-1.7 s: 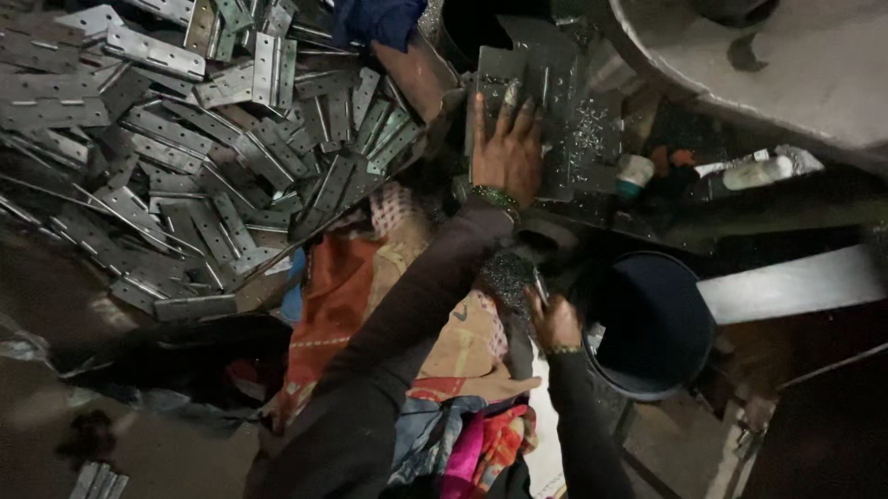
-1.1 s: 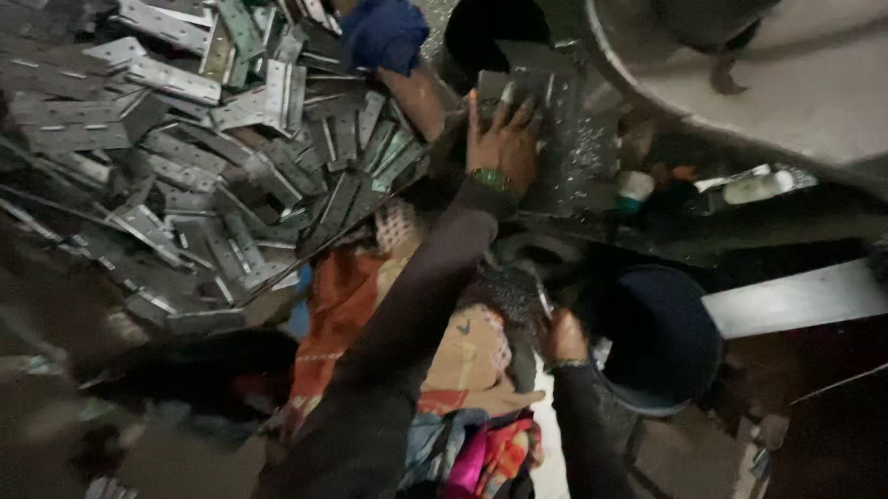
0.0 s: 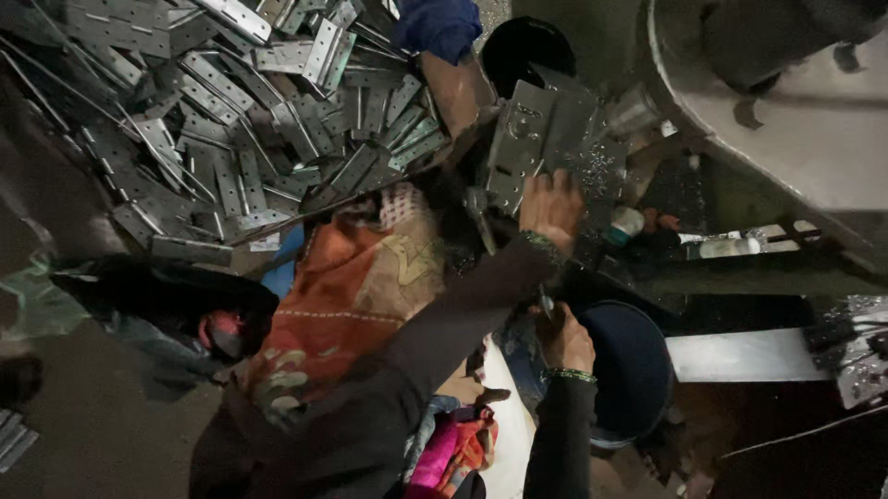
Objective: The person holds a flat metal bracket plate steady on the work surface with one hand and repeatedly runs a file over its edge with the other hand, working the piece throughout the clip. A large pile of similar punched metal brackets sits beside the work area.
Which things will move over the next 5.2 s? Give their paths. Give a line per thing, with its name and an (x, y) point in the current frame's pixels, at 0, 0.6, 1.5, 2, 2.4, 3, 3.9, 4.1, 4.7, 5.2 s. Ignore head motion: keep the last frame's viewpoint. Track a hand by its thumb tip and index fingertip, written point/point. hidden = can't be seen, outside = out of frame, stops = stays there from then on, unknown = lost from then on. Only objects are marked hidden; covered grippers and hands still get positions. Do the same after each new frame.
metal lever handle: (547, 304) (550, 302) (551, 299) (548, 314) (528, 316) (536, 317) (556, 305) (548, 300) (548, 306) (538, 308)
punched metal hinge: (558, 169) (542, 168) (545, 172) (550, 161) (552, 159) (558, 137) hidden hidden hidden hidden
punched metal hinge: hidden hidden hidden hidden hidden hidden hidden hidden (308, 111) (271, 132)
left hand: (572, 202)/(573, 176) (553, 213)/(551, 172) (536, 214)/(540, 182) (538, 195)/(545, 170) (538, 198)/(545, 167) (542, 192)/(540, 173) (558, 173)/(553, 156) (438, 178)/(441, 152) (320, 115)/(311, 93) (318, 152)/(303, 136)
right hand: (534, 311)/(550, 311) (538, 303)/(554, 301) (542, 315)/(558, 318) (541, 327)/(557, 335) (517, 324)/(532, 329) (519, 319)/(540, 325) (540, 308)/(563, 302) (533, 308)/(554, 309) (531, 311)/(548, 308) (524, 313)/(537, 313)

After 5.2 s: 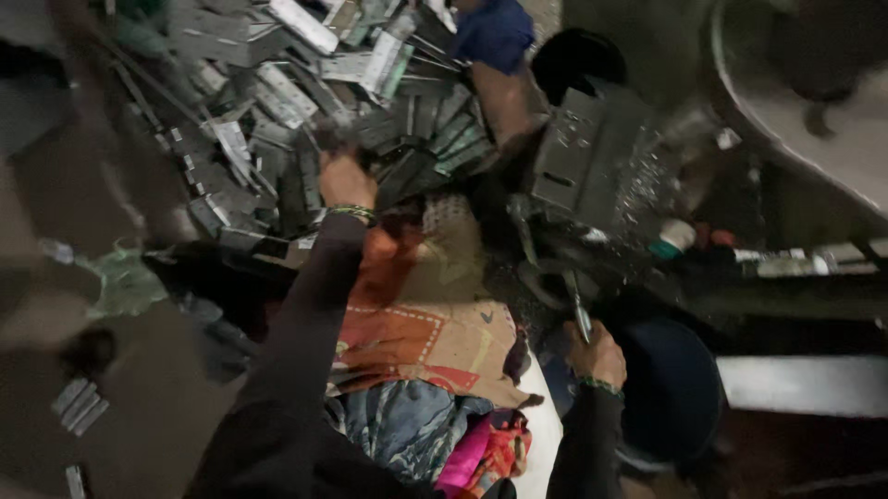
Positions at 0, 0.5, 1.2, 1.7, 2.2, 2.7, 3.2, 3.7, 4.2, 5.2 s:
metal lever handle: (583, 323) (581, 324) (599, 321) (577, 332) (571, 330) (570, 330) (565, 330) (592, 314) (588, 311) (585, 330)
punched metal hinge: (333, 139) (530, 173) (593, 184) (599, 174) (612, 159) (616, 146) (625, 130) hidden hidden hidden
left hand: (375, 158)/(362, 143) (512, 166)/(508, 145) (595, 229)/(598, 191) (585, 215)/(596, 181) (592, 199)/(603, 171) (600, 190)/(603, 164) (611, 168)/(617, 136) (578, 249)/(593, 212) (616, 197)/(614, 186) (590, 209)/(601, 178)
right hand: (567, 327)/(581, 329) (568, 328)/(584, 326) (588, 322)/(605, 322) (561, 342)/(578, 348) (558, 335)/(575, 346) (557, 334)/(575, 346) (554, 331)/(574, 348) (578, 313)/(594, 321) (577, 315)/(598, 320) (575, 333)/(589, 346)

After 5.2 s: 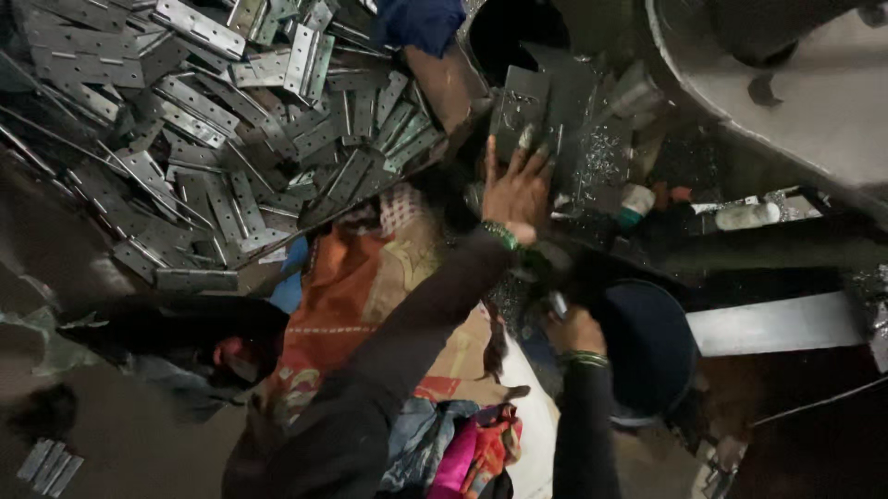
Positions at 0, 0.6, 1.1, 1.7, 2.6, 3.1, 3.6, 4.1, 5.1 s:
punched metal hinge: (554, 147) (561, 133) (561, 120) (565, 106) hidden hidden hidden hidden hidden
punched metal hinge: hidden hidden hidden hidden (215, 178) (198, 158) (367, 172) (521, 208) (540, 220)
left hand: (545, 187)/(552, 154) (545, 190)/(549, 160) (549, 172)/(548, 146) (543, 168)/(543, 158) (265, 203)/(231, 163) (238, 192)/(237, 167) (373, 202)/(368, 173) (526, 229)/(515, 190) (546, 254)/(560, 225)
right hand: (548, 309)/(564, 318) (555, 313)/(571, 314) (545, 313)/(566, 320) (545, 310)/(562, 311) (547, 301)/(565, 295) (545, 298)/(566, 295) (540, 306)/(556, 303) stops

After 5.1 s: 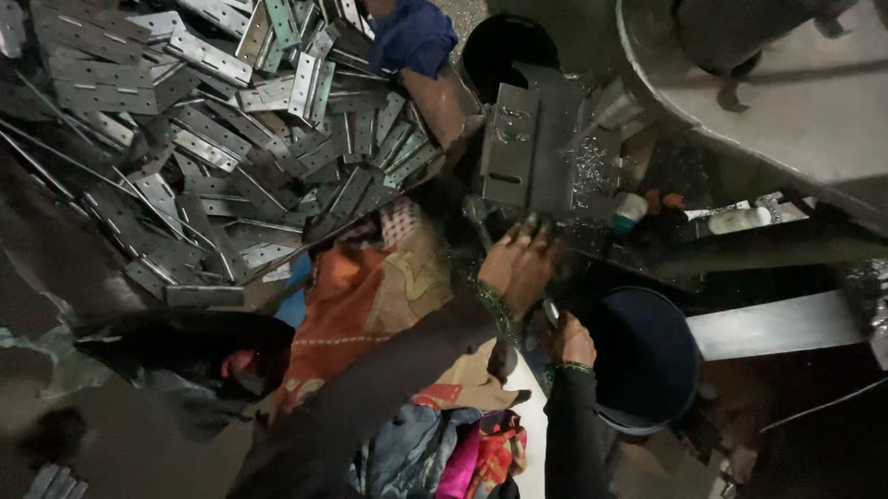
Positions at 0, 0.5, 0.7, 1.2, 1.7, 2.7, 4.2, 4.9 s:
metal lever handle: (551, 310) (556, 312) (569, 300) (565, 315) (559, 313) (544, 315) stops
punched metal hinge: (536, 230) (544, 190) (551, 164) (552, 155) (555, 144) (559, 116) hidden hidden
left hand: (543, 262)/(556, 234) (541, 223)/(544, 191) (550, 210)/(544, 172) (543, 203)/(542, 170) (547, 188)/(545, 161) (551, 154)/(548, 124) (540, 201)/(545, 167) (536, 212)/(541, 183)
right hand: (540, 321)/(556, 315) (547, 319)/(557, 316) (563, 315)/(583, 319) (556, 331)/(578, 338) (548, 328)/(564, 328) (533, 325)/(546, 333) (540, 319)/(560, 324) (525, 320)/(541, 330)

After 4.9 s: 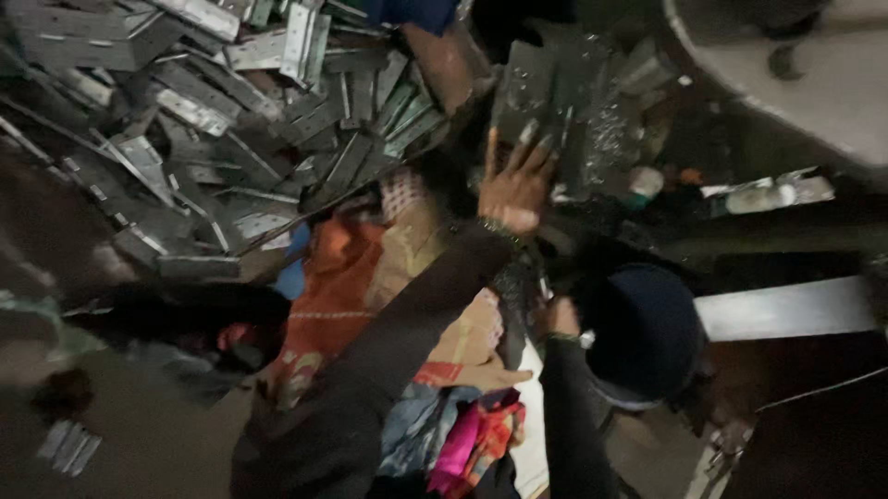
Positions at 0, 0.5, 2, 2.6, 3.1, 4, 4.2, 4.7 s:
metal lever handle: (542, 292) (553, 290) (563, 287) (570, 280) (565, 275) (551, 283) (552, 284) (568, 280)
punched metal hinge: (561, 136) (567, 116) (573, 89) hidden hidden hidden hidden hidden
punched metal hinge: hidden hidden hidden hidden hidden (343, 137) (529, 134) (552, 143)
left hand: (544, 184)/(552, 153) (553, 156)/(559, 127) (561, 140)/(561, 108) (580, 131)/(573, 96) (297, 170)/(261, 145) (365, 145)/(340, 132) (533, 160)/(502, 138) (542, 188)/(555, 146)
right hand: (528, 294)/(543, 305) (538, 297)/(560, 309) (554, 299)/(572, 309) (560, 291)/(577, 289) (551, 282)/(568, 282) (541, 294)/(554, 290) (545, 297)/(559, 290) (559, 288)/(573, 286)

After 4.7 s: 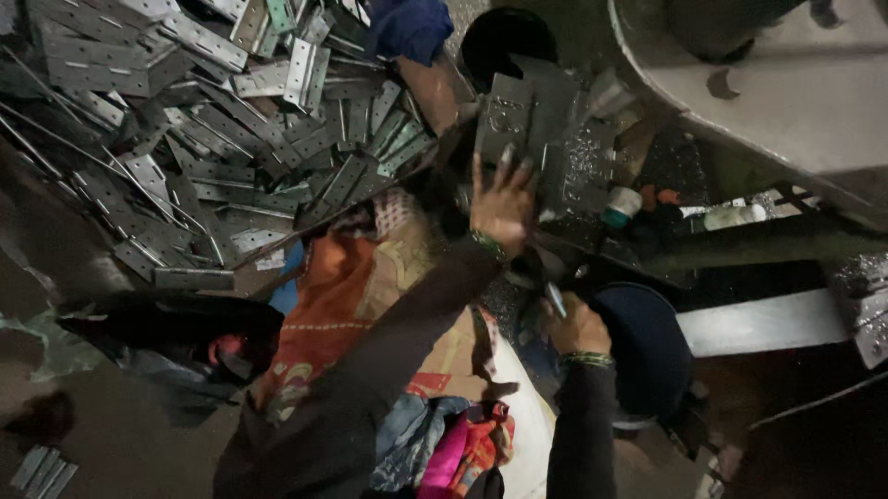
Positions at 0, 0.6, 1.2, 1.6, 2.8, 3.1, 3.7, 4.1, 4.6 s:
punched metal hinge: (534, 166) (543, 158) (545, 149) (549, 137) (553, 108) hidden hidden hidden hidden
left hand: (526, 207)/(537, 169) (538, 198)/(542, 166) (536, 187)/(543, 159) (536, 179)/(541, 149) (550, 148)/(544, 116) (522, 228)/(532, 191) (547, 222)/(551, 195) (531, 194)/(536, 161) (553, 195)/(552, 151)
right hand: (546, 306)/(561, 304) (555, 317)/(572, 318) (552, 318)/(573, 326) (529, 318)/(545, 325) (531, 317)/(547, 321) (537, 302)/(553, 305) (540, 304)/(558, 300) (549, 300)/(569, 306) (541, 317)/(553, 314)

